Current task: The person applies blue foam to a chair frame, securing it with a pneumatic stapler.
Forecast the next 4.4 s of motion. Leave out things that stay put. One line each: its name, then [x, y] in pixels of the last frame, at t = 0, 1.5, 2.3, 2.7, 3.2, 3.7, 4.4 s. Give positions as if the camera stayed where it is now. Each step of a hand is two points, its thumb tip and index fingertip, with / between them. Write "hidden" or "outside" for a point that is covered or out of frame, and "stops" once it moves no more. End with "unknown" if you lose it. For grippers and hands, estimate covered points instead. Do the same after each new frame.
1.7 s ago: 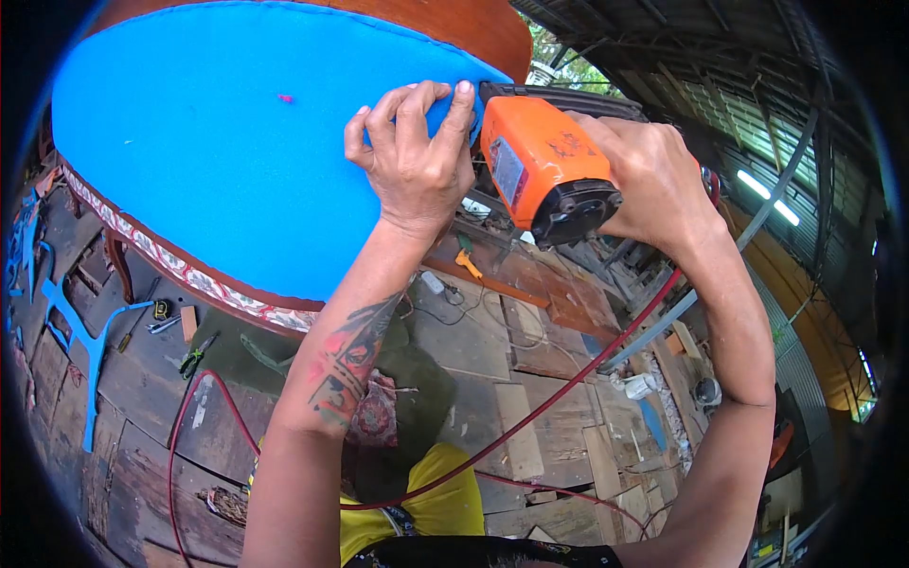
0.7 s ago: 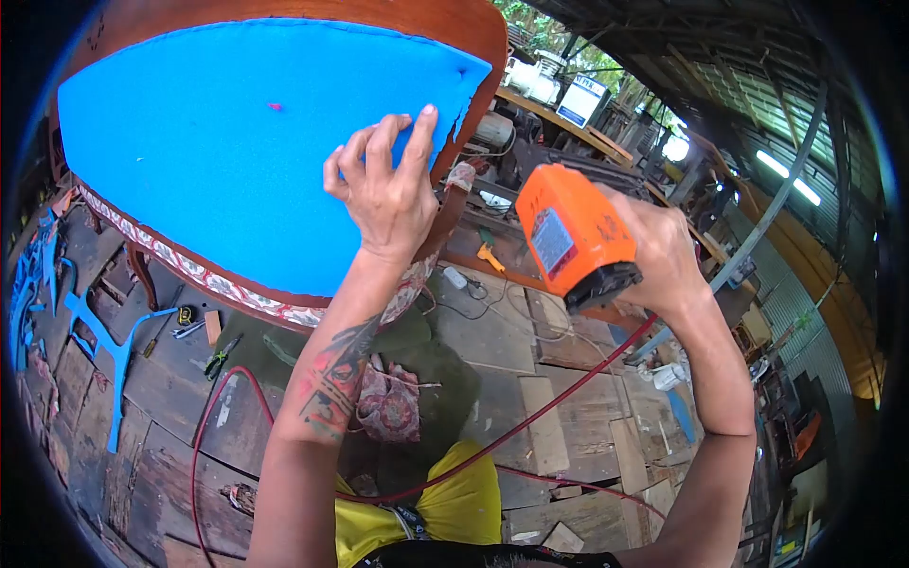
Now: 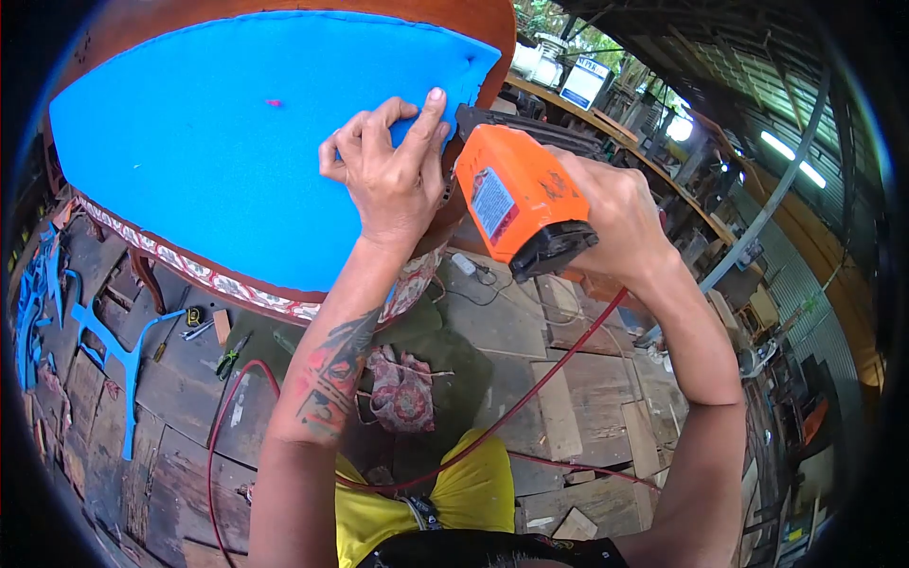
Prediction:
orange pneumatic stapler: [525, 187] [508, 263] [479, 223] [476, 214] [485, 286] [465, 263] [458, 247]
left hand: [435, 129]/[445, 96] [418, 169]/[423, 140] [415, 174]/[421, 144] [411, 174]/[418, 144] [407, 201]/[405, 168] stops
right hand: [533, 224]/[540, 156] [510, 301]/[525, 237] [484, 256]/[500, 202] [484, 255]/[499, 204] [496, 310]/[507, 250] [475, 289]/[489, 233] [467, 277]/[479, 228]

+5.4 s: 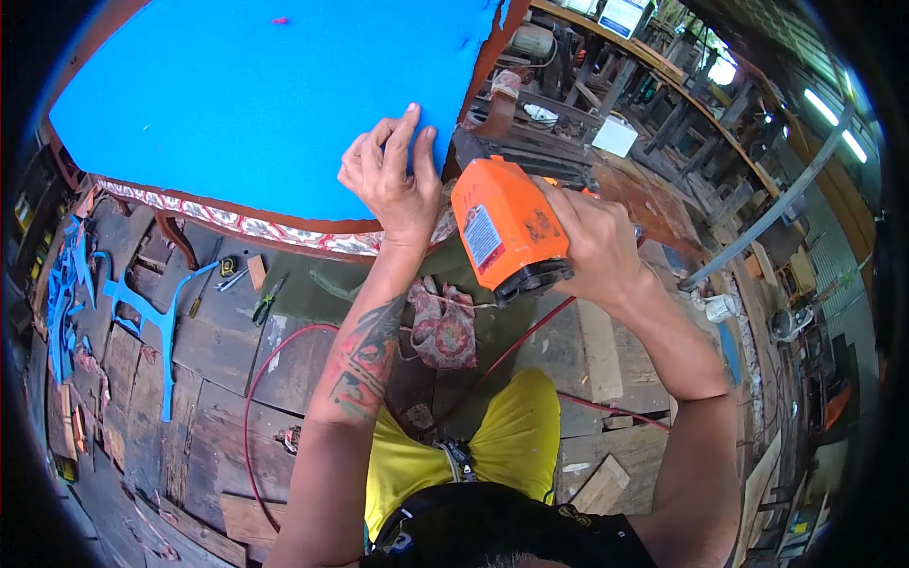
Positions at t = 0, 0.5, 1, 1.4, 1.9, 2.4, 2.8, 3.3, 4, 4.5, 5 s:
orange pneumatic stapler: [511, 220] [532, 286] [536, 315] [551, 307] [550, 284] [551, 300] [526, 295] [527, 305] [522, 310] [531, 313] [550, 310]
left hand: [429, 135]/[416, 109] [460, 182]/[472, 194] [458, 247]/[459, 257] [442, 251]/[445, 259] [437, 277]/[438, 283] [495, 293]/[506, 311] [494, 284]/[507, 311] [503, 301]/[508, 298] [485, 296]/[503, 328] [496, 320]/[504, 319] [533, 349]/[531, 322]
right hand: [523, 254]/[534, 174] [555, 283]/[550, 234] [542, 308]/[530, 295] [540, 328]/[538, 307] [568, 287]/[556, 259] [585, 307]/[557, 276] [559, 291]/[524, 271] [558, 292]/[525, 279] [548, 300]/[524, 288] [563, 302]/[530, 289] [573, 299]/[530, 279]

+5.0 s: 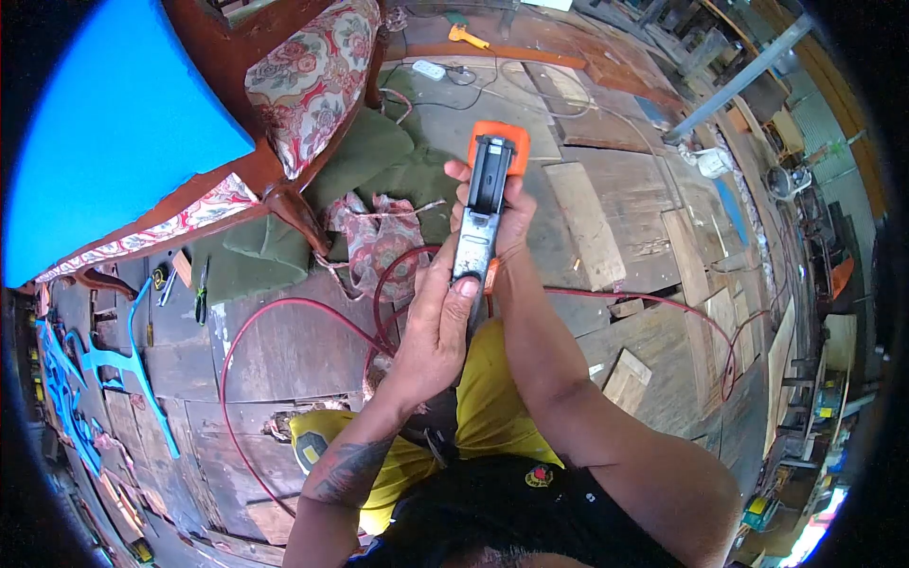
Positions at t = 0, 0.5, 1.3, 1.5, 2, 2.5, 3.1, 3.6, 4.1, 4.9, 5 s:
orange pneumatic stapler: [486, 206] [477, 209] [469, 222] [464, 219] [440, 237] [425, 236] [445, 211] [472, 216] [493, 217] [500, 203] [504, 183]
left hand: [465, 283]/[456, 235] [458, 280]/[453, 236] [437, 274]/[453, 248] [425, 268]/[443, 242] [372, 260]/[418, 251] [336, 234]/[387, 234] [308, 266]/[292, 260] unknown
right hand: [522, 179]/[450, 163] [520, 179]/[460, 154] [513, 186]/[458, 171] [505, 198]/[456, 197] [458, 209]/[427, 216] [444, 218]/[416, 218] [462, 173]/[451, 187] [481, 178]/[471, 189] [506, 179]/[494, 188] [511, 185]/[491, 174] [511, 172]/[488, 159]

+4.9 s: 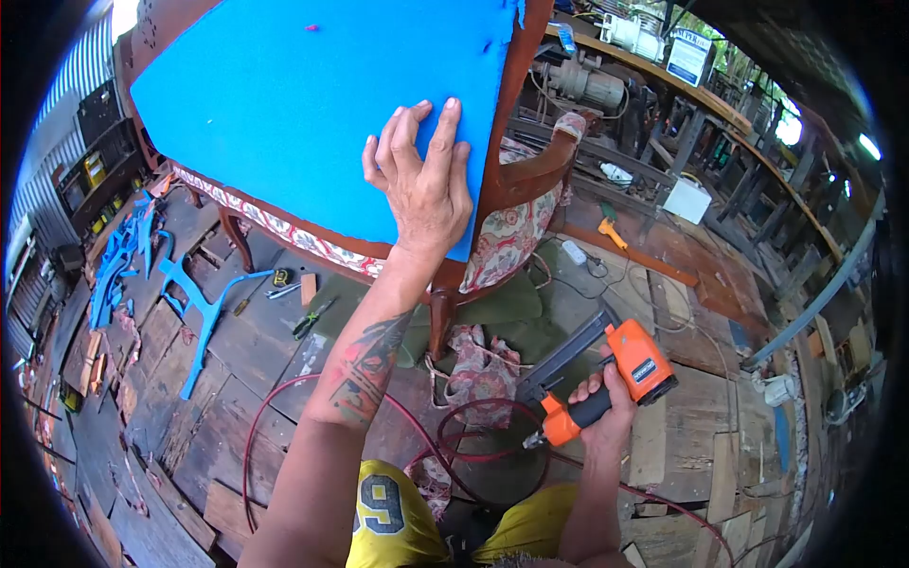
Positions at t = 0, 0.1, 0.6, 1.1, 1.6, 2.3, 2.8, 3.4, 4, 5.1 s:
orange pneumatic stapler: [604, 372] [614, 359] [577, 213] [522, 176] [512, 169] [513, 172] [515, 233] [504, 236] [495, 225] [504, 279]
left hand: [462, 149]/[456, 106] [462, 148]/[456, 106] [463, 148]/[453, 112] [458, 149]/[452, 113] [460, 148]/[451, 114] [461, 148]/[444, 118] [459, 173]/[445, 146] [457, 181]/[447, 156] [458, 182]/[445, 159] [453, 211]/[443, 191]
right hand: [615, 363]/[605, 353] [620, 354]/[610, 342] [589, 271]/[579, 193] [553, 214]/[528, 143] [534, 205]/[518, 140] [535, 204]/[534, 150] [533, 263]/[528, 188] [521, 262]/[521, 202] [509, 252]/[509, 196] [525, 298]/[523, 246]

